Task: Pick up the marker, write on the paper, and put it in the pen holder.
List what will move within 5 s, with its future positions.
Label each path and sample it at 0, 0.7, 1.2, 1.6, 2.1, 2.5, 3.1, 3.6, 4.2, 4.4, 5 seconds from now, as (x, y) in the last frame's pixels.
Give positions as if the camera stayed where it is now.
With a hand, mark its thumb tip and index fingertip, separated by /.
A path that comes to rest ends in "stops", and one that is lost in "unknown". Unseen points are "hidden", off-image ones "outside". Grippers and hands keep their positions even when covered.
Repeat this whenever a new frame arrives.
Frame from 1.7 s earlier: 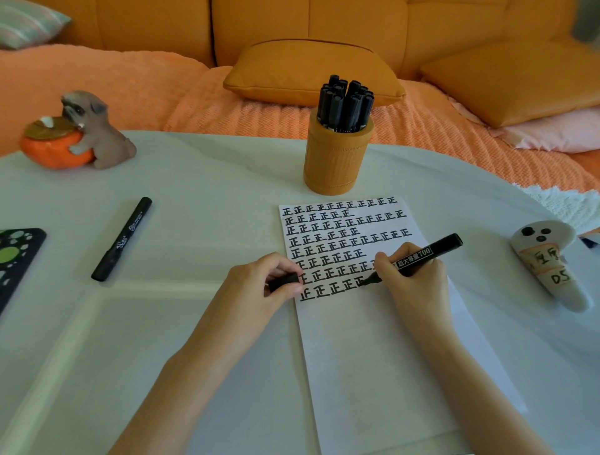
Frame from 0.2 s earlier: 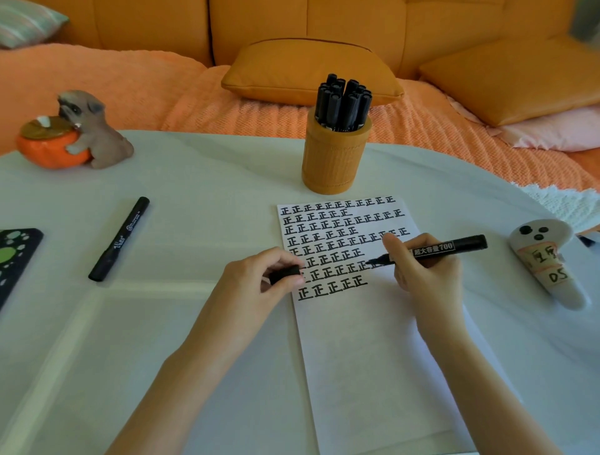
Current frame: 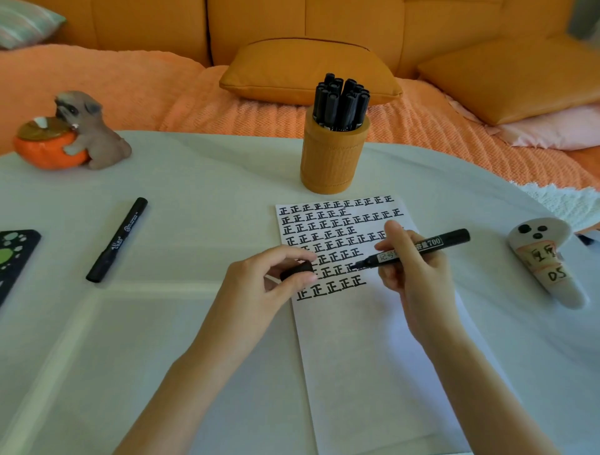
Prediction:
black marker: (412, 250) (363, 259) (361, 256) (316, 229) (318, 228) (376, 132) (362, 95) (356, 108) hidden hidden hidden
left hand: (318, 276)/(322, 260) (339, 285)/(322, 275) (339, 279)/(323, 272) (301, 236)/(297, 232) (319, 224)/(318, 222) (304, 229)/(314, 225) (308, 236)/(316, 228) (302, 238)/(312, 230) (269, 230)/(282, 224) (248, 234)/(258, 226) (135, 256)/(134, 239)
right hand: (387, 221)/(384, 251) (345, 239)/(365, 264) (340, 239)/(360, 266) (331, 225)/(339, 265) (317, 234)/(311, 214) (381, 126)/(413, 75) (366, 94)/(368, 60) (360, 109)/(359, 98) (347, 181)/(337, 172) (318, 235)/(304, 229) (313, 245)/(299, 243)

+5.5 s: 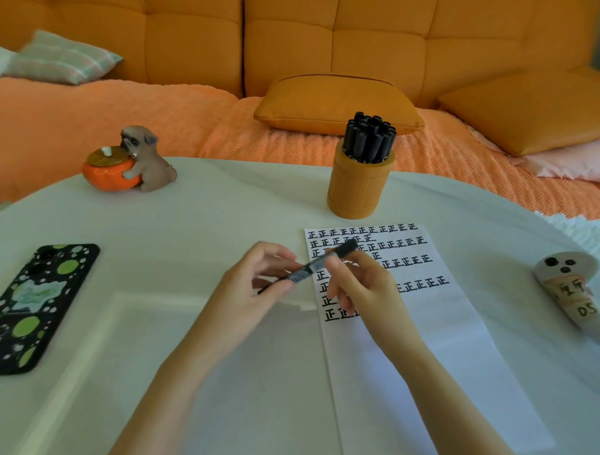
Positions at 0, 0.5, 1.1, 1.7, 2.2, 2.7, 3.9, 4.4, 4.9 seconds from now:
black marker: (309, 268) (337, 277) (347, 277) (451, 267) (448, 281) stops
left hand: (291, 281)/(294, 262) (320, 281)/(324, 300) (338, 280)/(333, 300) (336, 312)/(334, 295) (336, 314)/(341, 303) (335, 311)/(340, 303) stops
right hand: (325, 259)/(321, 261) (332, 258)/(335, 276) (342, 258)/(349, 274) (418, 252)/(416, 257) (407, 267)/(423, 290) (410, 271)/(422, 292) (416, 280)/(428, 293) stops

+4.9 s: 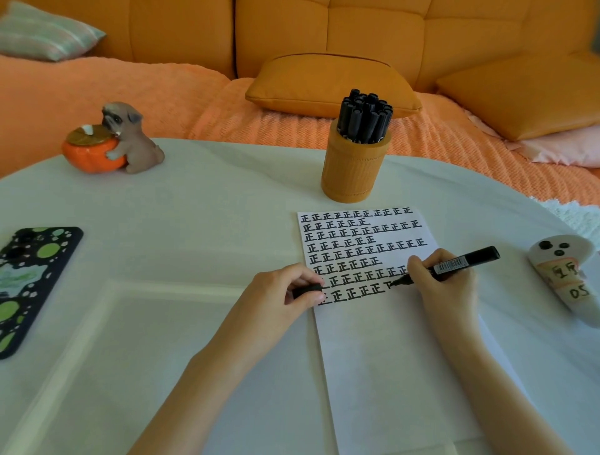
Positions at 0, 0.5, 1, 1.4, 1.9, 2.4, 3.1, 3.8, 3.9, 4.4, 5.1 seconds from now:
black marker: (445, 267) (441, 268) (442, 268) (443, 267) (445, 267) (449, 266) (403, 262) (373, 265) (372, 266) (371, 263) (337, 246)
left hand: (325, 294)/(328, 287) (326, 293)/(329, 286) (326, 294)/(330, 286) (325, 294)/(330, 285) (326, 294)/(329, 286) (326, 293)/(331, 285) (337, 284)/(331, 272) (346, 287)/(337, 277) (346, 289)/(339, 279) (345, 280)/(336, 272) (342, 236)/(334, 242)
right hand: (413, 261)/(424, 279) (407, 259)/(417, 278) (409, 265)/(421, 281) (409, 265)/(424, 280) (412, 266)/(425, 279) (416, 266)/(429, 279) (376, 236)/(387, 264) (353, 250)/(359, 273) (353, 252)/(358, 272) (347, 244)/(356, 269) (341, 246)/(339, 236)

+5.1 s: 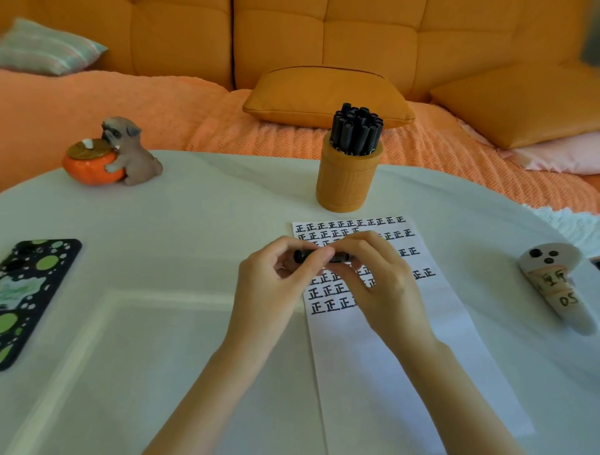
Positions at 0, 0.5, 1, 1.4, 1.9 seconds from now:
black marker: (328, 256) (415, 107) (403, 69) (369, 126) hidden
left hand: (332, 247)/(325, 253) (346, 167)/(340, 136) (348, 151)/(346, 117) (349, 152)/(344, 116) (345, 147)/(341, 111)
right hand: (332, 257)/(331, 247) (414, 106)/(456, 65) (403, 68)/(434, 25) (370, 112)/(365, 108) (395, 106)/(382, 100)

